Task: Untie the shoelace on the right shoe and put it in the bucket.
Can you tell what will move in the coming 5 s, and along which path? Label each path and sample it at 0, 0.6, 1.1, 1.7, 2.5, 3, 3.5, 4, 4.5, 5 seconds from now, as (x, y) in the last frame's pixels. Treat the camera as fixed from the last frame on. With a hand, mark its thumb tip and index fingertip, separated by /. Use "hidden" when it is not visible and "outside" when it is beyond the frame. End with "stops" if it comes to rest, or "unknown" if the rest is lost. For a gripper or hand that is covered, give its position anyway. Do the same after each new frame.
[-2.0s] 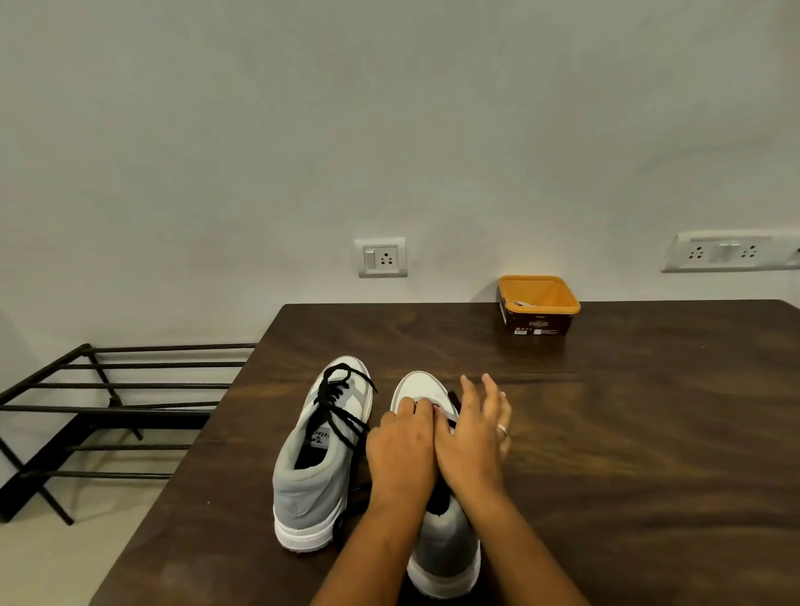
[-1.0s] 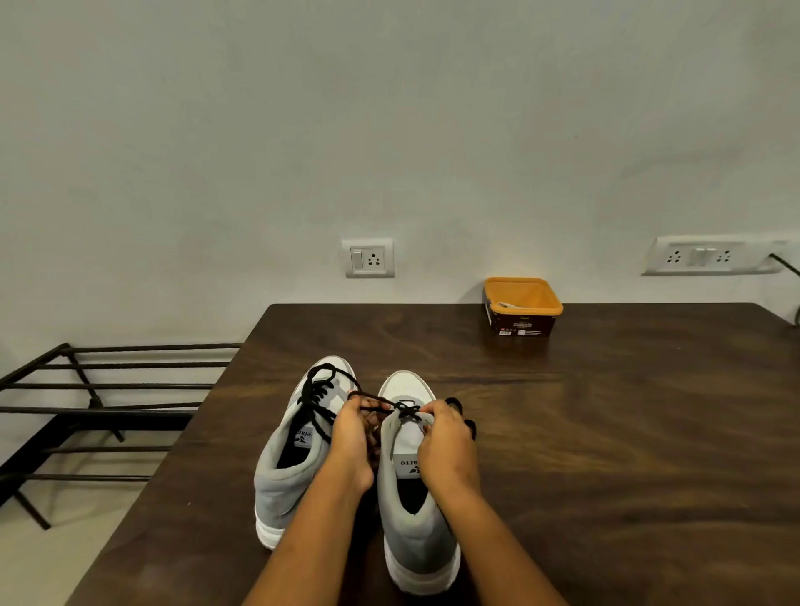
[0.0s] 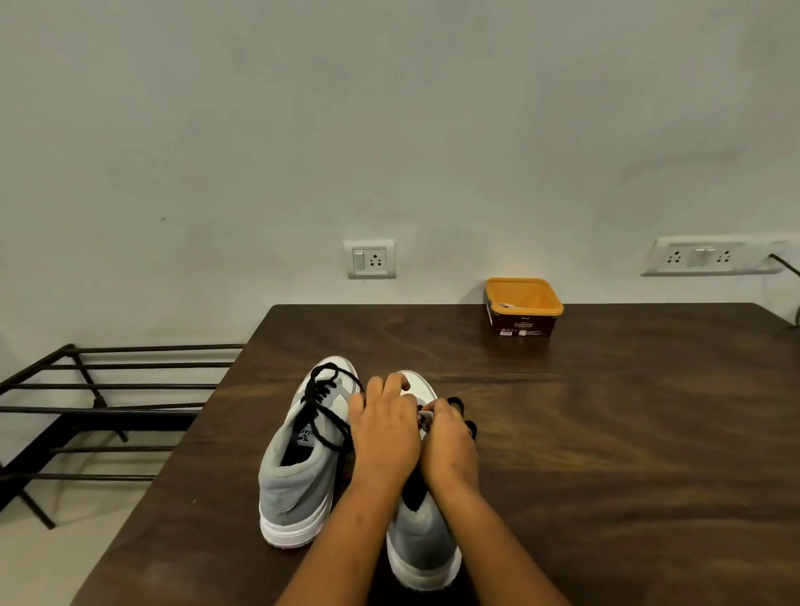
grey and white sneaker: (419, 482) (416, 480) (419, 482) (419, 481) (418, 479) (425, 467) (428, 474) (428, 491) stops
black shoelace: (422, 420) (400, 413) (421, 420) (412, 412) (421, 418) (403, 401) (407, 414) (433, 427) (398, 421) (416, 417)
left hand: (419, 413)/(416, 412) (341, 356)/(353, 360) (412, 404)/(413, 408) (389, 398)/(394, 408) (406, 412)/(407, 408) (379, 377)/(385, 374) (389, 391)/(391, 406) (418, 411)/(413, 403) (354, 359)/(357, 361) (405, 421)/(400, 419)
right hand: (426, 419)/(423, 406) (438, 429)/(427, 402) (427, 432)/(422, 416) (421, 444)/(425, 419) (421, 442)/(419, 424) (427, 408)/(423, 408) (446, 419)/(448, 418) (439, 444)/(449, 441) (449, 438)/(451, 439) (443, 439)/(420, 415)

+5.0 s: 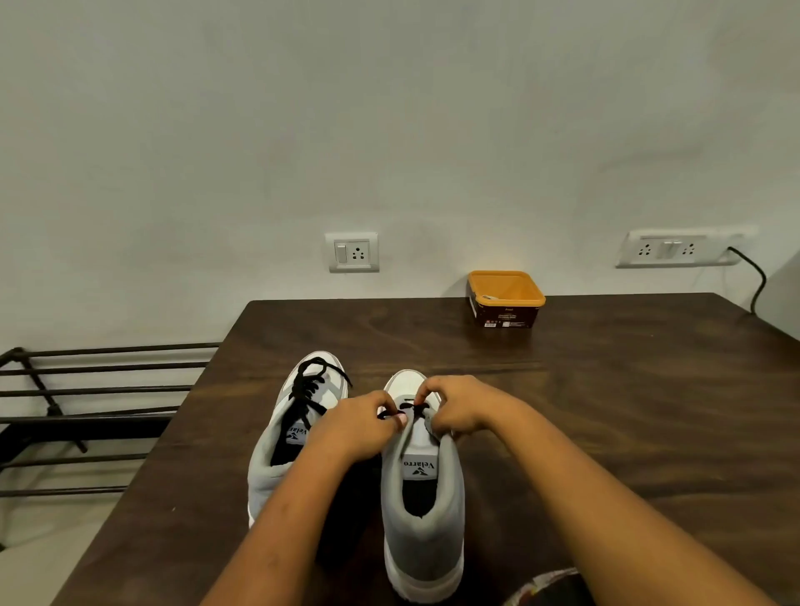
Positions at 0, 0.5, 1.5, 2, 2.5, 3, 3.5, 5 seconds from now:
black shoelace: (410, 409) (410, 409) (410, 405) (434, 397) (409, 405) (435, 395) (416, 396) (448, 422)
left hand: (400, 413)/(394, 411) (404, 409)/(402, 412) (396, 407)/(398, 416) (397, 404)/(395, 417) (395, 410)/(395, 415) (392, 406)/(393, 415) (394, 403)/(392, 415) (410, 401)/(409, 393)
right hand: (439, 430)/(414, 407) (424, 414)/(418, 415) (408, 406)/(406, 397) (499, 351)/(490, 352) (407, 411)/(407, 400) (469, 334)/(466, 333) (417, 371)/(416, 379) (414, 402)/(426, 410)

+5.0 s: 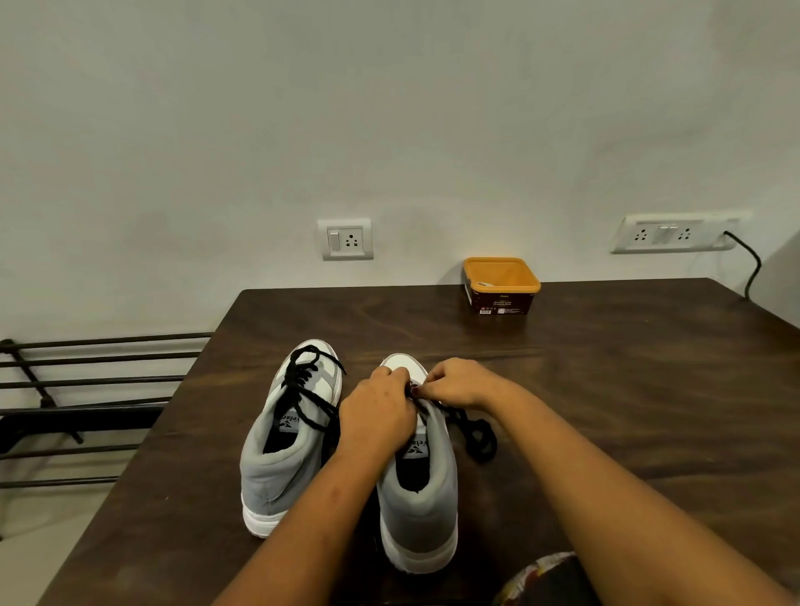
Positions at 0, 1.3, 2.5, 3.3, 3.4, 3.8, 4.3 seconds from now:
black shoelace: (442, 409) (406, 387) (410, 380) (415, 385) (410, 375) (395, 387) (408, 373)
left hand: (404, 388)/(404, 380) (397, 379)/(395, 397) (381, 353)/(389, 355) (399, 378)/(415, 385) (382, 360)/(395, 356) (381, 335)/(387, 343) (385, 353)/(402, 352)
right hand: (408, 389)/(420, 396) (424, 390)/(429, 395) (435, 386)/(434, 390) (428, 383)/(425, 385) (434, 382)/(429, 382) stops

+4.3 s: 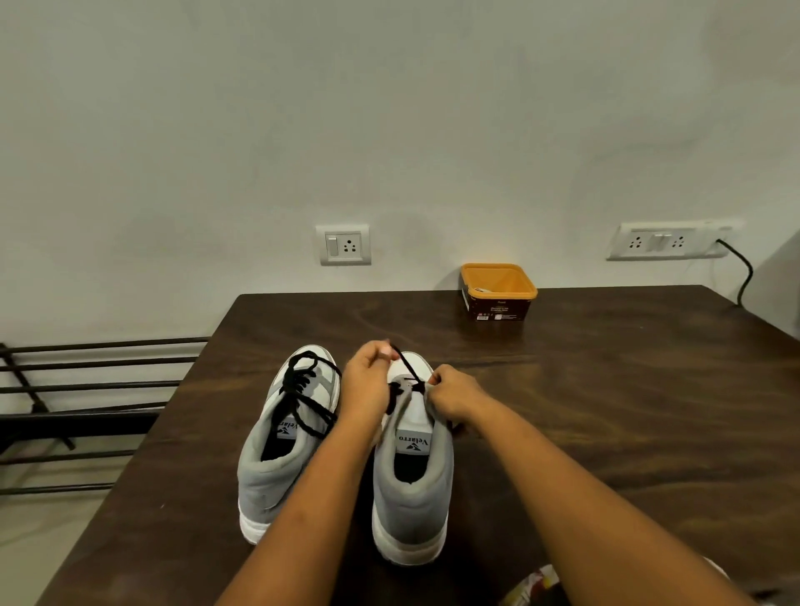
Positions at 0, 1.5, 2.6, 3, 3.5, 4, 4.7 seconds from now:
grey and white sneaker: (411, 459) (414, 461) (437, 473) (433, 467) (426, 467) stops
black shoelace: (406, 379) (418, 394) (429, 397) (446, 375) (417, 395) (452, 369) (446, 393)
left hand: (383, 358)/(401, 358) (395, 390)/(400, 385) (419, 392)/(413, 395) (407, 396)/(408, 395) (399, 392)/(397, 393) (387, 401)/(390, 392) (399, 391)/(394, 389)
right hand: (431, 388)/(429, 385) (446, 387)/(428, 392) (432, 384)/(436, 380) (458, 342)/(443, 351) (419, 401)/(424, 390) (471, 320)/(460, 320) (445, 351)/(431, 361)

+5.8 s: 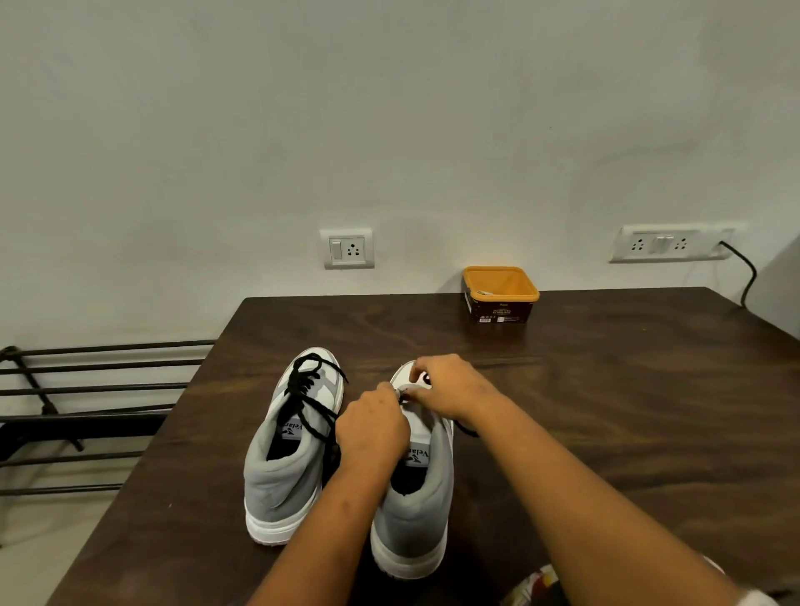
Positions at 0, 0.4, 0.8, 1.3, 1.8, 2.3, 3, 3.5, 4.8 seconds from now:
black shoelace: (431, 392) (440, 401) (459, 401) (456, 435) (427, 391) (474, 418) (474, 424) (463, 441) (469, 433)
left hand: (386, 396)/(386, 395) (383, 395)/(382, 396) (379, 398)/(378, 397) (398, 396)/(409, 383) (389, 399)/(402, 387) (389, 399)/(403, 384) (379, 401)/(398, 380) stops
right hand: (404, 389)/(413, 386) (419, 358)/(416, 377) (449, 320)/(442, 334) (421, 393)/(423, 395) (435, 387)/(431, 390) (501, 376)/(498, 365) (482, 359)/(474, 357) (429, 383)/(410, 343) (474, 361)/(457, 356)

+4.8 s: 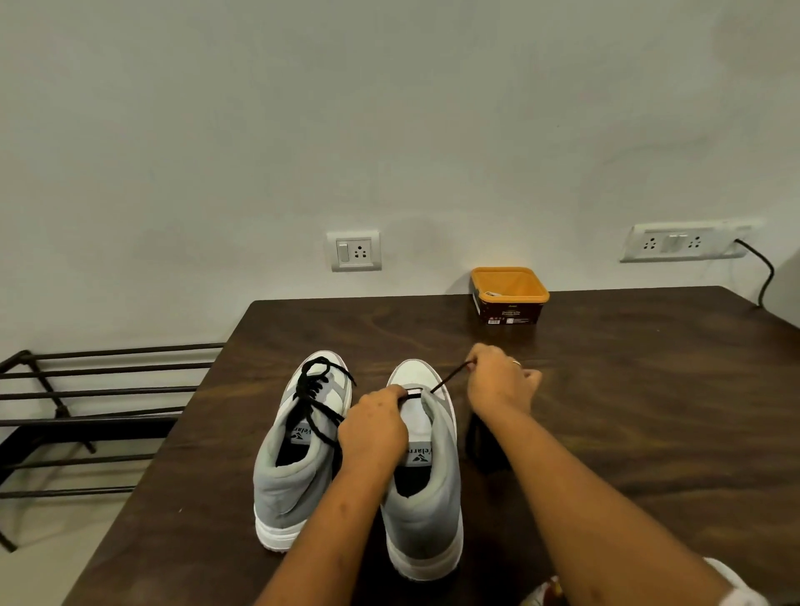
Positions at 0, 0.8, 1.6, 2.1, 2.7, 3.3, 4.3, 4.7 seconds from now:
black shoelace: (480, 437) (484, 444) (489, 423) (493, 435) (505, 413) (510, 426) (505, 445) (520, 422)
left hand: (385, 412)/(406, 382) (395, 405)/(410, 387) (389, 407)/(401, 384) (394, 404)/(404, 390) (388, 403)/(398, 399) (392, 381)/(400, 365) (337, 436)/(352, 419) (434, 427)/(423, 393)
right hand: (484, 363)/(467, 358) (431, 394)/(446, 397) (476, 342)/(470, 350) (454, 396)/(461, 405) (550, 318)/(541, 320) (506, 334)/(514, 355) (489, 471)/(471, 440) (467, 451)/(476, 414)

